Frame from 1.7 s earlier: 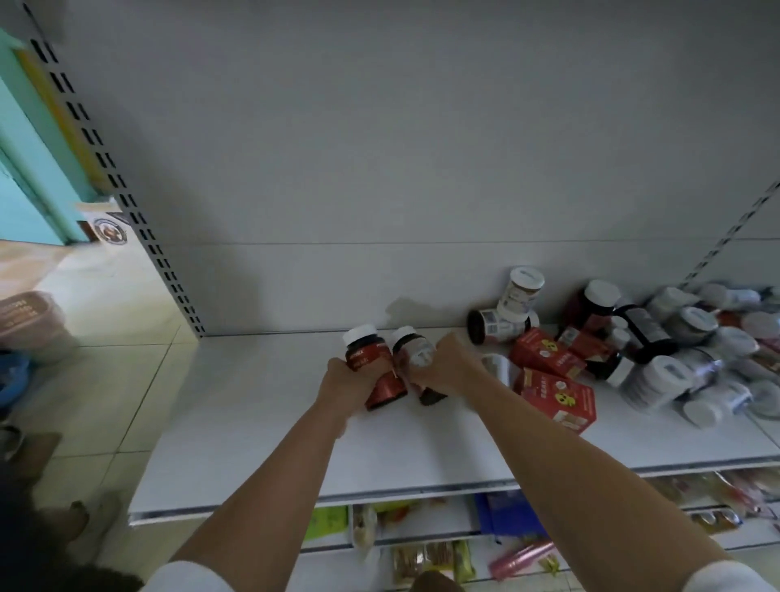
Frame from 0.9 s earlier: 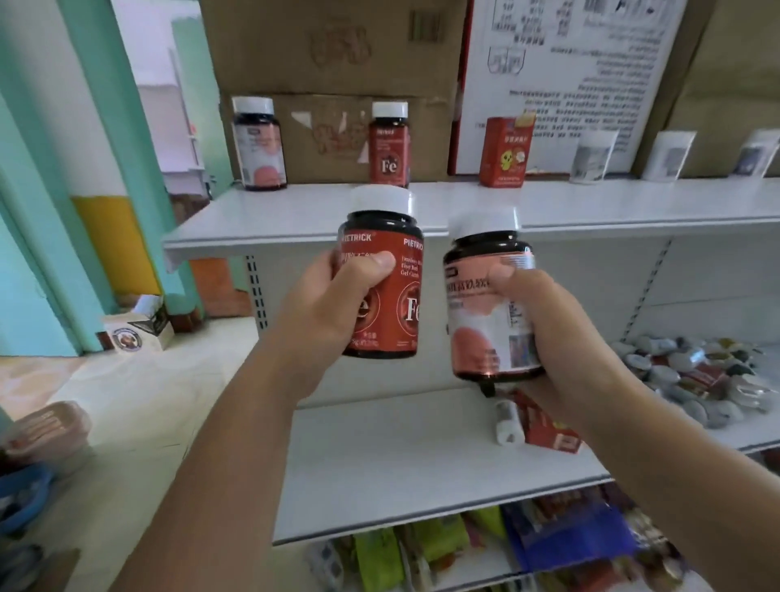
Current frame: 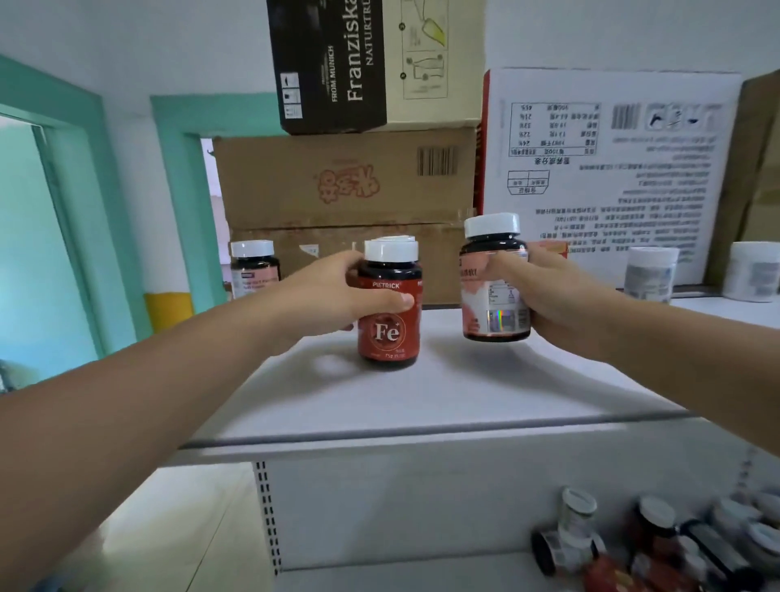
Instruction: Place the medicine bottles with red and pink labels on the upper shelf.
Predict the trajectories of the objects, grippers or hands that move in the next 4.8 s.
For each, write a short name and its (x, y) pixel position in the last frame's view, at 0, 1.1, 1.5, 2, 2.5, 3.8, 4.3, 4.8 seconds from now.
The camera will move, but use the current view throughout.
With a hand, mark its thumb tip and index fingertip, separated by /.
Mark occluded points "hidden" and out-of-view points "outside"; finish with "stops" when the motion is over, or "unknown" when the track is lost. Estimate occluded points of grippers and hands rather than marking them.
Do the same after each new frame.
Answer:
red-label Fe bottle: (390, 303) (392, 288) (371, 273) stops
pink-label dark bottle: (495, 280) (548, 284) (498, 266) (312, 273) (305, 283) stops
left hand: (411, 297)/(396, 260) (471, 266)/(440, 246) (380, 279)/(371, 276) (260, 366)/(257, 357) (258, 366)/(256, 352) outside outside (597, 588)/(605, 586)
right hand: (470, 274)/(459, 264) (539, 284)/(515, 275) (483, 261)/(458, 251) (288, 263)/(290, 260) (290, 297)/(313, 278) outside outside outside/(668, 583)

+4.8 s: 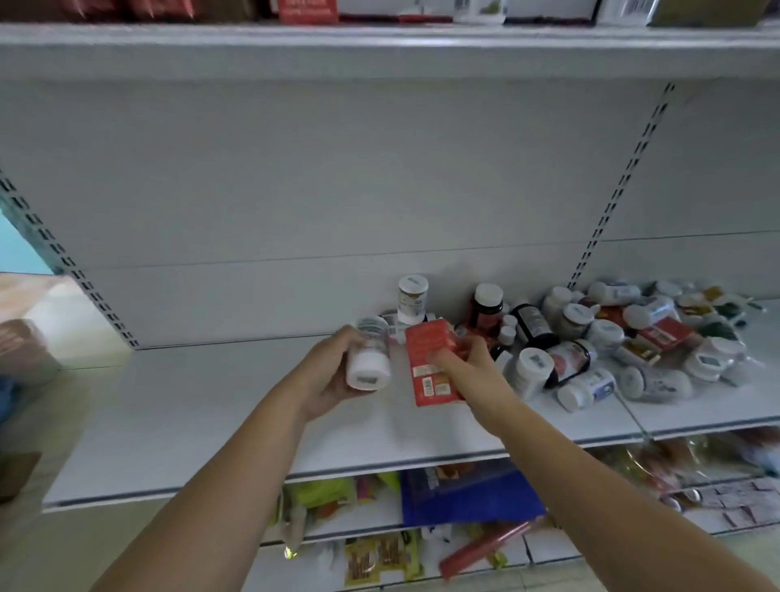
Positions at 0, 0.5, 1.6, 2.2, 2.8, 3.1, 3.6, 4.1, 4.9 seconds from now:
white bottle with white and brown label: (368, 354) (206, 389) outside outside outside outside outside outside outside
small red medicine box: (433, 363) (511, 327) outside outside outside outside stops
left hand: (368, 342)/(380, 342) (297, 398)/(272, 287) outside outside outside outside outside outside outside
right hand: (423, 352)/(445, 340) (514, 311)/(530, 253) outside outside outside outside (629, 13)/(588, 13) (628, 12)/(591, 12) (624, 3)/(587, 7)

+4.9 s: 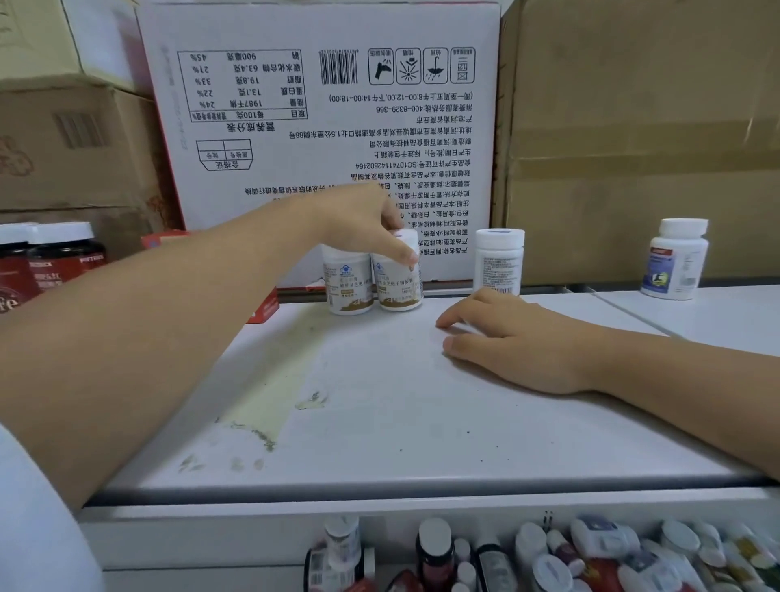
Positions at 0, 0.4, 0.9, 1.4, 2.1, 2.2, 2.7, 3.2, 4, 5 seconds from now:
white bottle with white and brown label: (342, 541) (342, 541) (342, 541) (342, 541) (342, 541) (342, 541) (339, 527) outside hidden (345, 283)
red-label Fe bottle: (435, 552) (435, 552) (435, 552) (435, 552) (435, 552) (435, 552) (427, 547) outside hidden (452, 270)
left hand: (417, 258)/(402, 252) (396, 254)/(385, 202) (218, 375)/(222, 353) outside outside/(282, 579) (320, 588)/(304, 547) (350, 531)/(328, 520) outside unknown
right hand: (437, 336)/(427, 319) (438, 338)/(428, 322) (485, 377)/(482, 347) outside outside outside/(448, 575) (412, 538)/(440, 522) outside unknown

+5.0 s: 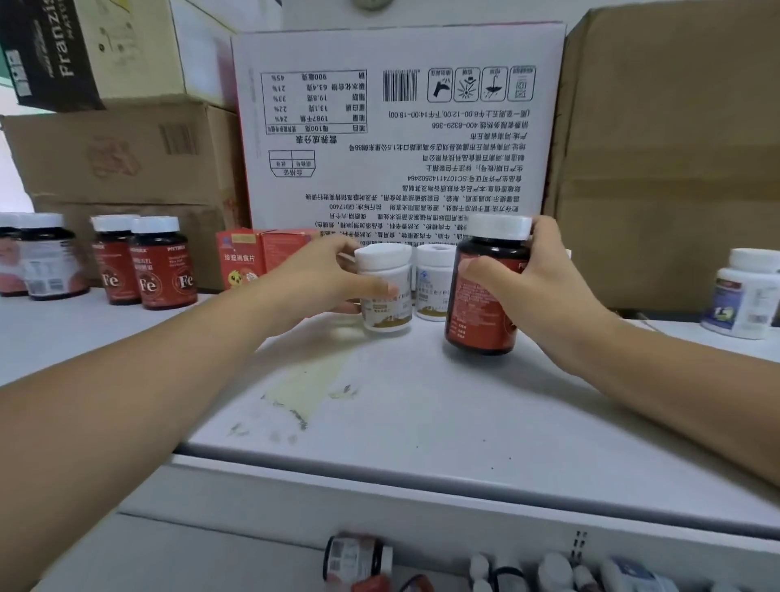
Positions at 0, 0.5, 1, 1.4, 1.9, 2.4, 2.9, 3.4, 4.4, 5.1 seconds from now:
red-label Fe bottle: (487, 286) (484, 288) (265, 272) (118, 257) (112, 273) (122, 268) stops
pink-label dark bottle: (356, 560) (356, 560) (356, 560) (356, 560) (356, 560) (356, 560) (356, 560) (356, 560) (359, 560) outside
small red medicine box: (372, 585) (372, 585) (372, 585) (372, 585) (372, 585) (372, 585) (372, 585) (372, 585) outside outside
left hand: (393, 295)/(379, 262) (378, 316)/(347, 324) (148, 341)/(173, 326) (38, 324)/(73, 313) (43, 331)/(85, 321) (34, 330)/(74, 321) outside/(5, 333) outside (339, 586)/(351, 538) outside
right hand: (462, 258)/(493, 225) (451, 263)/(479, 227) (218, 242)/(259, 208) (66, 232)/(119, 205) (65, 254)/(123, 222) (81, 272)/(167, 237) (204, 377)/(230, 356) outside outside outside

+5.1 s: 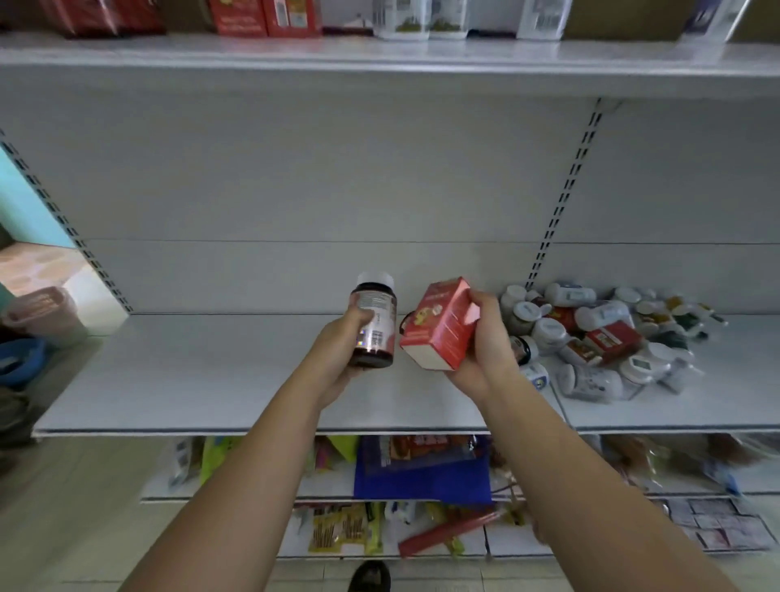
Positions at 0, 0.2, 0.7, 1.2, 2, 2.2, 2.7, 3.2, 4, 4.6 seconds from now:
pink-label dark bottle: (373, 321) (368, 319) (219, 161) outside outside outside outside outside outside outside
small red medicine box: (440, 323) (462, 327) (468, 214) outside outside outside outside outside stops
left hand: (373, 317)/(382, 318) (386, 308)/(383, 305) (236, 74)/(296, 131) outside outside outside outside outside outside outside
right hand: (457, 289)/(432, 292) (484, 273)/(441, 290) (520, 42)/(405, 148) outside outside outside outside outside outside outside

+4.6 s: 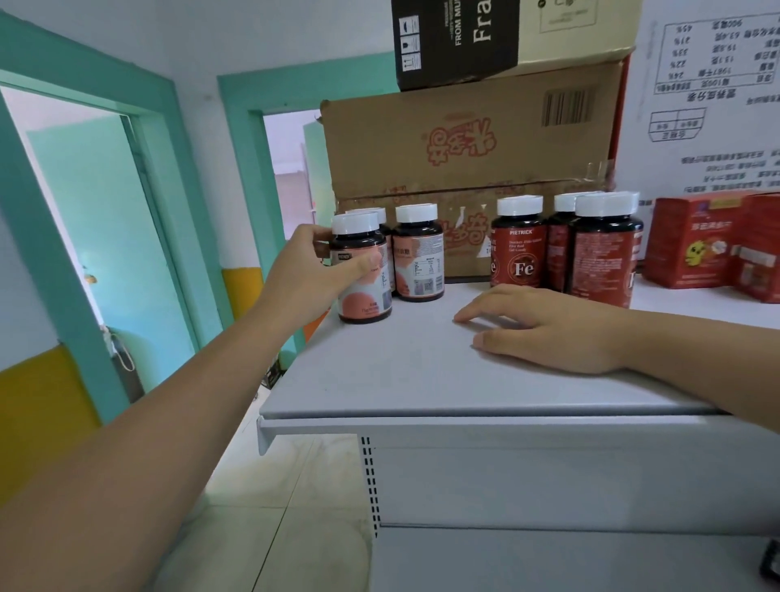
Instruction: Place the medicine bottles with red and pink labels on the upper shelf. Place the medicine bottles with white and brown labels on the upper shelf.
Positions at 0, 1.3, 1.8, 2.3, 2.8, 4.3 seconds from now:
red-label Fe bottle: outside outside outside outside outside (568, 251)
left hand: (375, 252)/(338, 235) outside outside outside outside (612, 220)/(535, 212)
right hand: (468, 334)/(447, 315) outside outside outside outside outside/(757, 217)

